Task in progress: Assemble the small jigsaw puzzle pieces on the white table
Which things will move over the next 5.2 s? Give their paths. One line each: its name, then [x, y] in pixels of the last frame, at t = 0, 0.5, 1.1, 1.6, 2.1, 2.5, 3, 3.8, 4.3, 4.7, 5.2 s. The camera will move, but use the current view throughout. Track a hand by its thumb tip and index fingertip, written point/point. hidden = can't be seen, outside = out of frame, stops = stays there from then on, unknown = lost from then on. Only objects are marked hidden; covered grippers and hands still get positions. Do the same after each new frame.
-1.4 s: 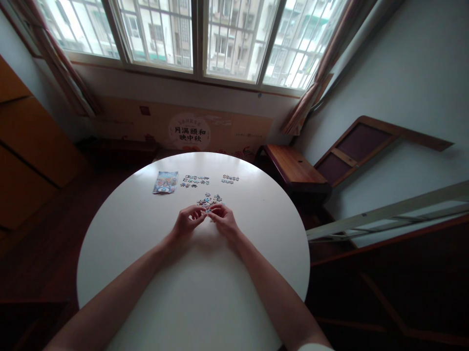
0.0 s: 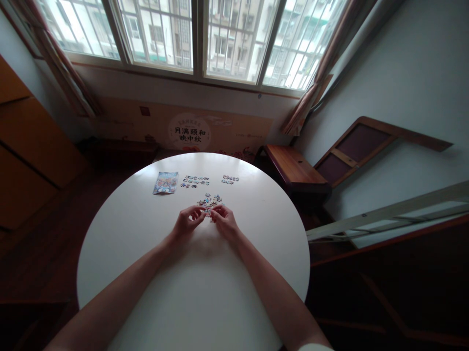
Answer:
small jigsaw puzzle piece: [209, 213] [209, 213] [210, 212] [208, 213] [208, 213] [208, 213] [207, 215] [206, 217] [206, 217] [198, 231] [200, 227]
left hand: [205, 214]/[206, 210] [206, 214]/[206, 210] [206, 214]/[207, 210] [208, 216]/[208, 210] [207, 216]/[207, 212] [207, 217]/[205, 213] [206, 218]/[204, 216] [202, 219]/[202, 221] [205, 219]/[204, 221] [199, 208]/[199, 209] [201, 210]/[202, 209]
right hand: [211, 211]/[212, 211] [210, 211]/[212, 211] [212, 210]/[213, 211] [210, 212]/[211, 213] [210, 212]/[211, 213] [209, 212]/[211, 213] [208, 214]/[210, 214] [206, 217]/[208, 217] [206, 218]/[207, 217] [200, 226]/[200, 225] [201, 226]/[202, 225]

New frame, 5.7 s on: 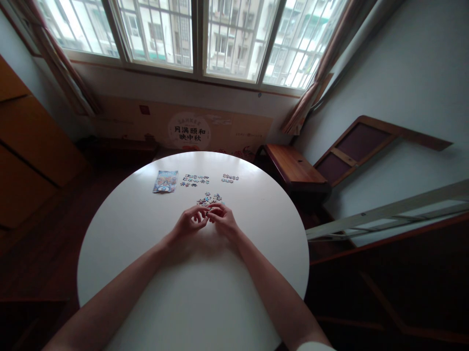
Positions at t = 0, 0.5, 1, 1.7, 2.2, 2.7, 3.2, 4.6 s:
left hand: [206, 218]/[209, 212] [207, 219]/[208, 215] [205, 218]/[204, 215] [203, 221]/[204, 218] stops
right hand: [208, 215]/[208, 207] [208, 214]/[209, 207] [208, 213]/[208, 209] [206, 216]/[207, 213] [205, 216]/[206, 217] [206, 216]/[206, 219] [205, 217]/[204, 222] [205, 218]/[204, 223]

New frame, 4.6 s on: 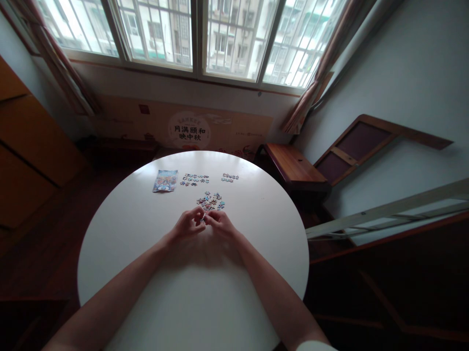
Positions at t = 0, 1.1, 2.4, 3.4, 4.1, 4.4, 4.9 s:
left hand: [202, 224]/[202, 221] [202, 224]/[203, 220] [202, 223]/[202, 220] [197, 216]/[195, 213] [200, 219]/[199, 217] stops

